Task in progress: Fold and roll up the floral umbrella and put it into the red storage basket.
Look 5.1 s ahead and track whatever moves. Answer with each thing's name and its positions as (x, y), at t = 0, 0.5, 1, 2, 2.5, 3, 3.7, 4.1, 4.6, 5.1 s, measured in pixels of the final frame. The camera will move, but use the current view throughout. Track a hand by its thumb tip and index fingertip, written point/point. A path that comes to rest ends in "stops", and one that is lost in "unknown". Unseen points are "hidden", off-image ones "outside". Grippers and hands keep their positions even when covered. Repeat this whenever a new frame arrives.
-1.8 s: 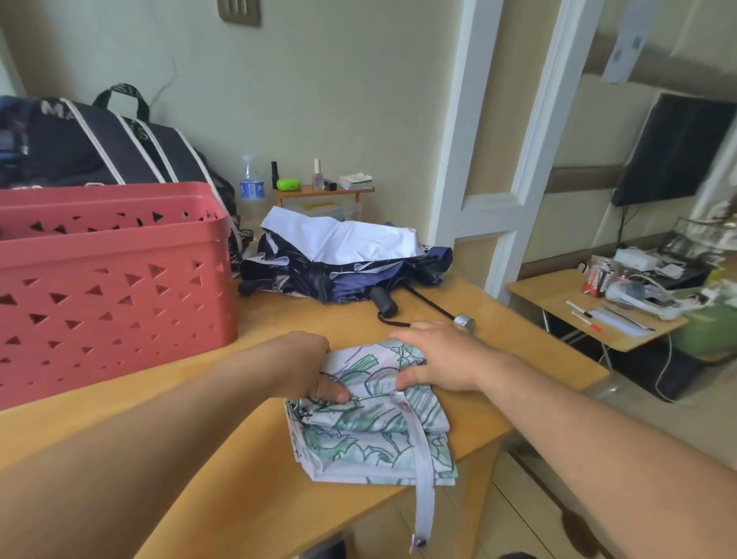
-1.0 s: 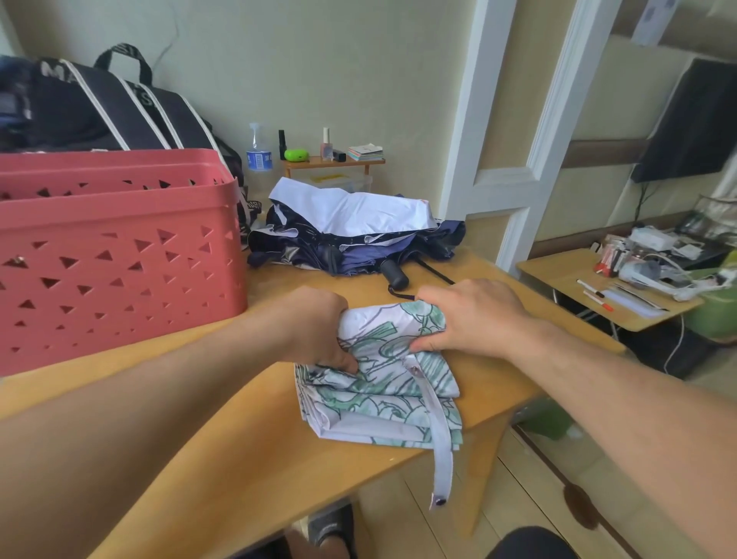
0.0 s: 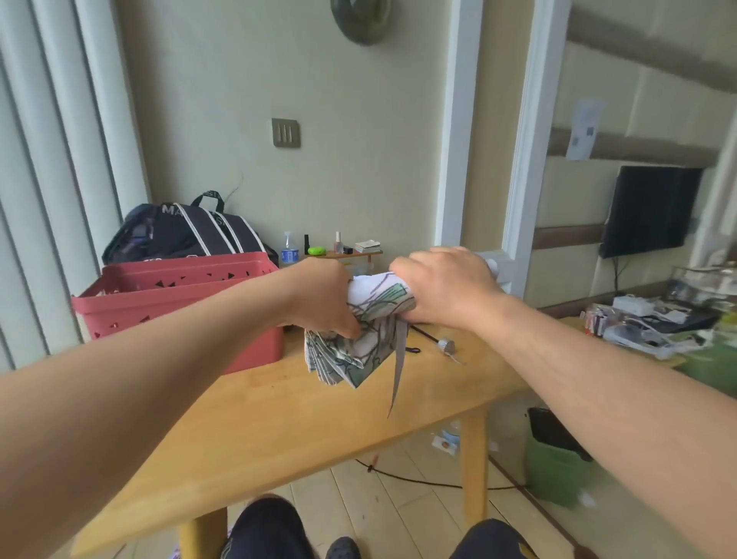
white and green floral umbrella: (368, 313) (355, 320) (366, 304) (361, 304) (346, 311) (359, 294) (361, 285) (359, 287) (362, 290) (368, 277)
left hand: (356, 333)/(334, 311) (321, 350)/(322, 312) (335, 314)/(322, 286) (335, 328)/(303, 307) (311, 335)/(290, 312) (317, 309)/(309, 277) (322, 314)/(313, 294) (331, 329)/(336, 266) (306, 301)/(313, 284) (314, 286)/(321, 276)
right hand: (399, 304)/(406, 282) (405, 317)/(402, 294) (421, 326)/(422, 309) (394, 308)/(376, 257) (389, 313)/(394, 283) (387, 326)/(407, 305) (389, 290)/(405, 260) (385, 286)/(398, 271) (386, 310)/(408, 302) (374, 288)/(393, 261)

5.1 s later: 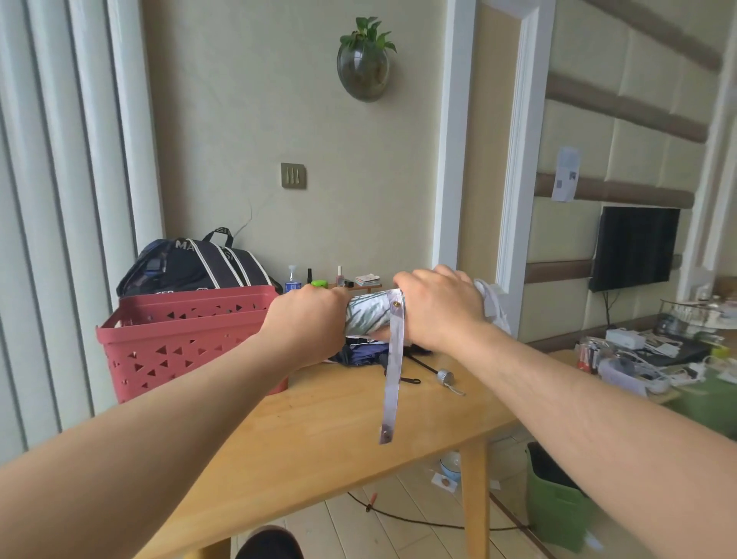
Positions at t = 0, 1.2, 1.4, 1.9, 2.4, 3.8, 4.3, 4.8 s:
white and green floral umbrella: (375, 311) (373, 318) (375, 309) (377, 324) (380, 321) (373, 333) (374, 345) (383, 301)
left hand: (327, 319)/(334, 310) (307, 321)/(319, 313) (330, 321)/(331, 306) (344, 345)/(343, 317) (319, 326)/(330, 313) (342, 329)/(346, 319) (348, 354)/(347, 339) (366, 332)/(383, 341)
right hand: (381, 321)/(398, 297) (386, 338)/(412, 321) (400, 323)/(404, 291) (417, 328)/(422, 311) (417, 343)/(424, 328) (385, 355)/(399, 335) (381, 356)/(395, 333) (417, 318)/(428, 308)

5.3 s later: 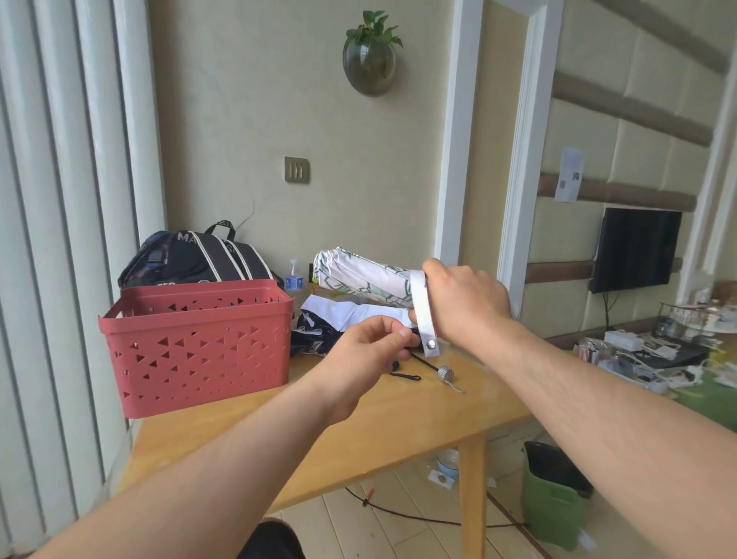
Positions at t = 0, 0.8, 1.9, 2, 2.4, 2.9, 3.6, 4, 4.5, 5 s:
white and green floral umbrella: (391, 286) (401, 285) (380, 309) (384, 310) (389, 309) (382, 309) (379, 312) (383, 326) (386, 328) (381, 336)
left hand: (409, 330)/(405, 339) (394, 342)/(397, 345) (375, 310)/(378, 318) (372, 311)/(377, 318) (379, 314)/(383, 314) (371, 318)/(369, 321) (368, 329)/(365, 332) (370, 330)/(373, 331) (366, 335)/(371, 318) (358, 304)/(362, 318)
right hand: (432, 296)/(437, 284) (424, 315)/(436, 287) (385, 307)/(381, 324) (389, 308)/(387, 323) (393, 306)/(391, 322) (388, 309)/(386, 326) (390, 314)/(399, 331) (390, 326)/(388, 345) (388, 322)/(385, 353) (379, 320)/(371, 355)

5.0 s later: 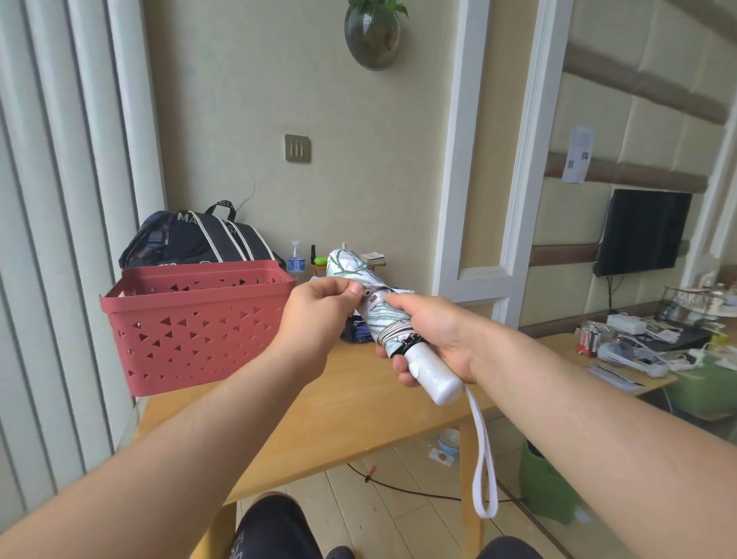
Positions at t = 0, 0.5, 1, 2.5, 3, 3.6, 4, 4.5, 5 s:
white and green floral umbrella: (385, 315) (383, 314) (383, 318) (377, 309) (390, 309) (397, 319) (392, 320) (392, 319) (407, 323)
left hand: (361, 282)/(366, 296) (358, 289)/(363, 296) (355, 307)/(362, 307) (368, 312)/(362, 336) (378, 321)/(382, 340) (380, 335)/(380, 338) (384, 334)/(379, 353) (383, 343)/(382, 355) (388, 328)/(388, 347)
right hand: (383, 298)/(375, 334) (384, 300)/(374, 328) (385, 305)/(374, 334) (372, 349)/(388, 336) (383, 358)/(398, 337) (411, 358)/(380, 373) (404, 360)/(378, 363) (411, 349)/(376, 368) (421, 350)/(381, 377)

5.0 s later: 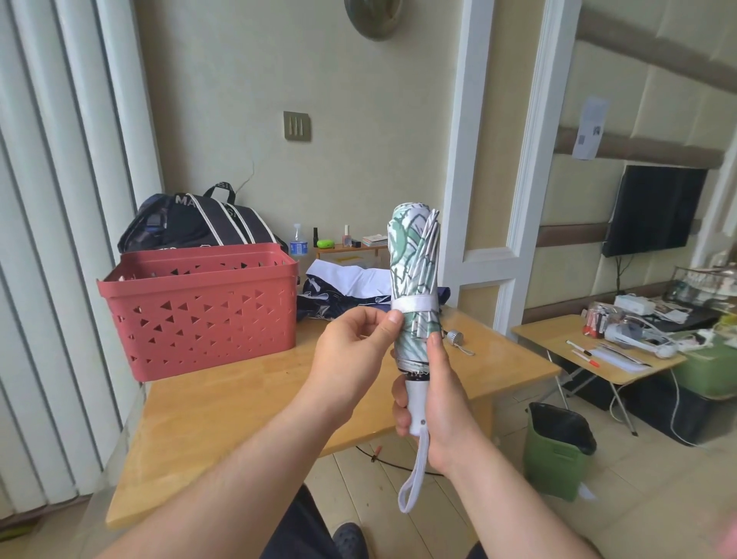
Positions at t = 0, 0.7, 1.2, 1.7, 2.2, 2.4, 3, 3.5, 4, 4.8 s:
white and green floral umbrella: (415, 304) (412, 306) (407, 308) (396, 309) (406, 309) (408, 311) (406, 310) (394, 319) (387, 322) (417, 288)
left hand: (395, 310)/(395, 329) (392, 323)/(397, 339) (399, 323)/(400, 340) (388, 333)/(386, 337) (402, 328)/(379, 332) (402, 323)/(380, 331) (391, 319)/(380, 327) (367, 259)/(356, 248) (357, 256)/(348, 236) (394, 316)/(387, 313)
right hand: (429, 332)/(387, 360) (419, 340)/(399, 360) (423, 330)/(391, 365) (416, 336)/(375, 368) (430, 333)/(384, 372) (430, 334)/(388, 376) (425, 335)/(387, 379) (411, 345)/(370, 389) (409, 342)/(368, 390) (416, 342)/(420, 321)

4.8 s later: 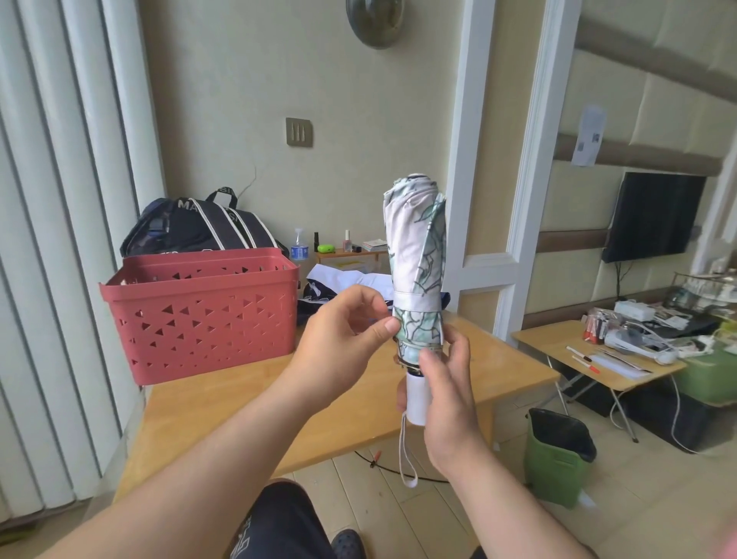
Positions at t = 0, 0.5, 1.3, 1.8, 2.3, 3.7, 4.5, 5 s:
white and green floral umbrella: (417, 294) (411, 297) (402, 295) (411, 298) (416, 307) (406, 319) (396, 317) (370, 321)
left hand: (394, 322)/(387, 319) (402, 314)/(396, 329) (385, 313)/(378, 325) (398, 322)/(391, 339) (384, 294)/(381, 309) (391, 241)/(377, 256) (365, 244)/(344, 238) (359, 241)/(375, 257)
right hand: (416, 348)/(419, 327) (408, 338)/(412, 320) (424, 325)/(392, 344) (409, 338)/(415, 340) (433, 336)/(418, 352) (389, 369)/(425, 366) (386, 368)/(419, 368) (382, 364)/(395, 314)

